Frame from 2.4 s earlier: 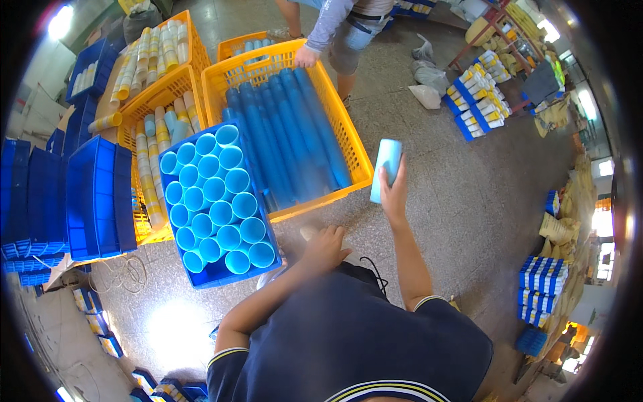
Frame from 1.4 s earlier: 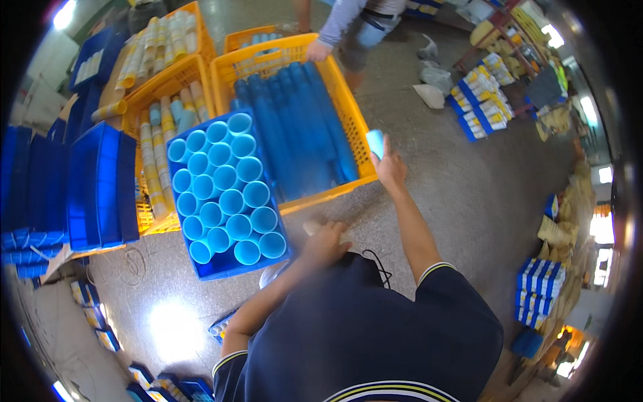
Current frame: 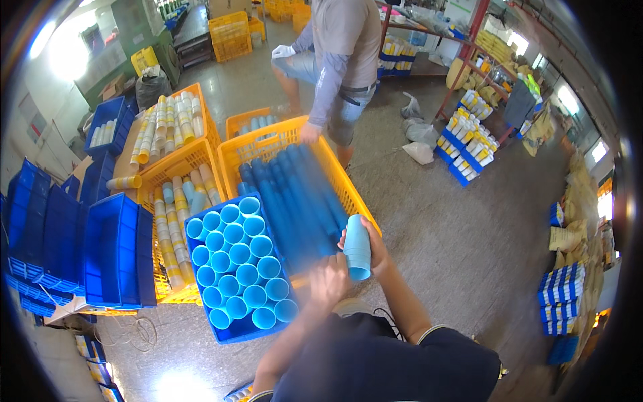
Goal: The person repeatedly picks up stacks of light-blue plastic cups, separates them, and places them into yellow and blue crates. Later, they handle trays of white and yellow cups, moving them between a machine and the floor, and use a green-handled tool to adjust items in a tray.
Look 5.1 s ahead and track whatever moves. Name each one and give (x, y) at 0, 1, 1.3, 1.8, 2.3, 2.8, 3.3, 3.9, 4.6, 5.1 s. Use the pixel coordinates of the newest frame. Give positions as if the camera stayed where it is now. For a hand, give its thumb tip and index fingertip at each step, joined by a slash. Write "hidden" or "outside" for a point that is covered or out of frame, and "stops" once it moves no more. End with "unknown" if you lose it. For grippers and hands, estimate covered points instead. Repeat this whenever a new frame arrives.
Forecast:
light-blue plastic cup stack: (357, 247) (396, 232) (386, 228) (372, 219) (374, 220) (366, 227) (347, 238) (389, 226) (349, 256) (434, 232)
light-blue plastic cup: hidden (234, 197) (163, 202) stops
left hand: (341, 267)/(338, 268) (238, 208)/(254, 217) (255, 235)/(260, 232) (340, 290)/(341, 285) (345, 289)/(345, 283) (359, 265)/(350, 264) (336, 247)/(330, 258) (182, 204)/(202, 218) (342, 267)/(332, 273) (344, 281)/(345, 277)
right hand: (366, 217)/(349, 229) (415, 216)/(396, 219) (400, 207)/(384, 213) (373, 205)/(385, 198) (369, 221)/(384, 200) (374, 208)/(362, 213) (350, 214)/(338, 224) (403, 212)/(389, 218) (362, 234)/(344, 240) (449, 226)/(441, 225)

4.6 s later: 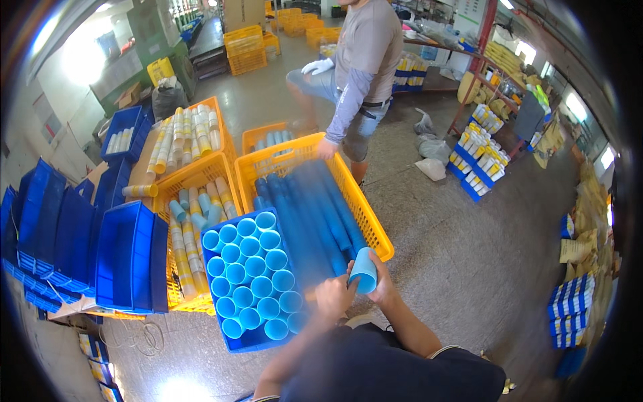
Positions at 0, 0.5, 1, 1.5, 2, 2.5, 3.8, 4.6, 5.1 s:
light-blue plastic cup stack: (363, 271) (445, 248) (422, 218) (431, 204) (444, 214) (447, 219) (437, 197) (374, 213) hidden
light-blue plastic cup with a hole: hidden (376, 285) (359, 290) (353, 279) (350, 205) (377, 81) hidden hidden hidden
left hand: (355, 282)/(346, 287) (357, 294)/(358, 291) (348, 291)/(347, 302) (343, 282)/(343, 294) (336, 211)/(333, 222) (341, 98)/(339, 121) (305, 280)/(309, 265) (333, 320)/(332, 310) (215, 371)/(216, 351)
right hand: (376, 250)/(358, 256) (460, 241)/(452, 241) (439, 206)/(423, 205) (426, 198)/(438, 189) (462, 205)/(454, 204) (462, 210)/(455, 211) (444, 188)/(442, 188) (371, 201)/(375, 206) (340, 205)/(317, 204)

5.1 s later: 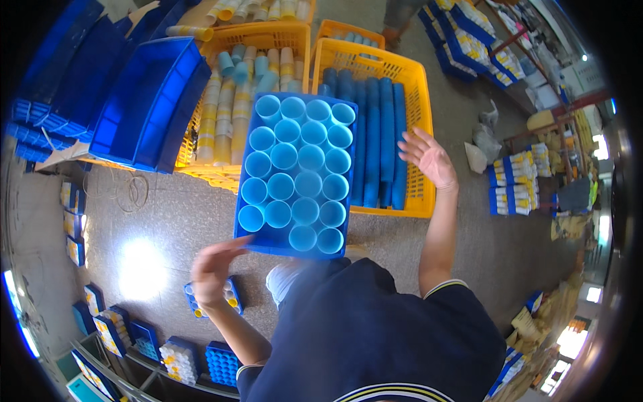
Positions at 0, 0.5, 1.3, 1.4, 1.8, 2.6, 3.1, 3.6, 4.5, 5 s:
light-blue plastic cup stack: hidden hidden hidden hidden hidden hidden (379, 24) (357, 40) (429, 50) (485, 115)
left hand: (220, 274)/(230, 246) (201, 248)/(199, 252) (220, 251)/(202, 259) (248, 225)/(218, 229) (411, 150)/(393, 140) (389, 133)/(380, 133) (368, 66)/(357, 75) (382, 75)/(382, 90) (427, 55)/(416, 60) (483, 124)/(471, 119)
right hand: (440, 149)/(414, 131) (423, 170)/(430, 175) (428, 185)/(433, 180) (427, 186)/(432, 188) (435, 199)/(426, 193) (435, 112)/(430, 99) (421, 74)/(413, 70) (362, 55)/(357, 54) (418, 55)/(407, 64) (474, 114)/(464, 127)

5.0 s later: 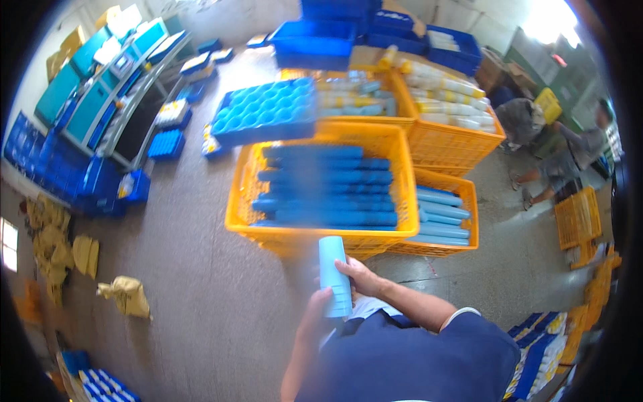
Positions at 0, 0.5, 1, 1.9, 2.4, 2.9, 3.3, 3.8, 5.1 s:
light-blue plastic cup stack: (335, 276) (174, 215) (141, 176) (166, 99) (198, 91) (276, 132) (301, 120) hidden hidden
short light-blue cup stack: hidden (227, 121) (229, 100) (232, 81) (226, 84) hidden hidden hidden hidden
blue tray of light-blue cups: (264, 111) (264, 111) (264, 111) (264, 111) (264, 111) (269, 117) (255, 116) (228, 101) (216, 95)
left hand: (328, 287)/(343, 284) (190, 245)/(194, 240) (141, 192)/(145, 194) (159, 103)/(162, 102) (203, 100)/(204, 107) (233, 113)/(237, 123) (226, 105)/(229, 110) (199, 91)/(202, 93) (216, 94)/(215, 99)
right hand: (335, 261)/(321, 260) (222, 126)/(243, 118) (229, 112)/(228, 96) (228, 90)/(258, 76) (199, 104)/(204, 83) (268, 138)/(285, 136) (285, 117)/(298, 136) (245, 80)/(254, 85) (226, 96)/(230, 99)

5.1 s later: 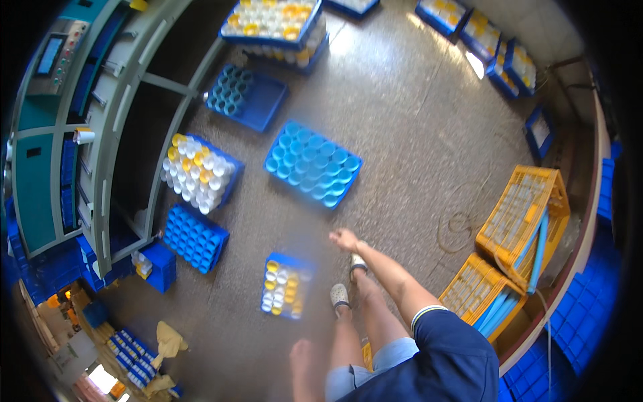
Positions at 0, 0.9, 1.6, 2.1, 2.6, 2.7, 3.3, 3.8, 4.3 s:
left hand: (309, 344)/(305, 341) (313, 92)/(314, 97) (345, 77)/(350, 76) (381, 44)/(381, 45) (282, 35)/(284, 36) (252, 19)/(253, 22) outside stops
right hand: (328, 236)/(334, 234) (486, 84)/(485, 102) outside outside outside outside outside outside outside

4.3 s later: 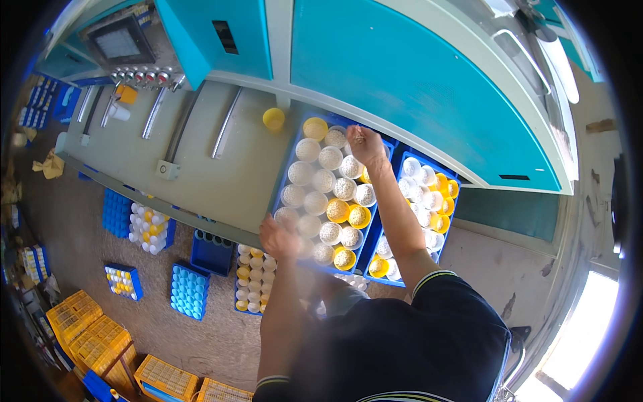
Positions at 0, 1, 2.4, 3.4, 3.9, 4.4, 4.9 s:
bunch of white and yellow cups: (321, 223) (316, 230) (261, 302) stops
bunch of white and yellow cups: (337, 159) (337, 159) (337, 159) (339, 158) (333, 268) (275, 280) (266, 263)
left hand: (284, 217)/(270, 216) (299, 221)/(312, 205) (252, 304)/(255, 289) (324, 156)/(338, 141) (328, 280)/(333, 266) (266, 289)/(271, 277) (253, 266)/(258, 257)
right hand: (358, 124)/(354, 122) (332, 236)/(334, 214) (278, 311)/(278, 295) (346, 170)/(352, 157) (364, 285)/(371, 261) (288, 292)/(288, 273) (282, 274)/(279, 256)

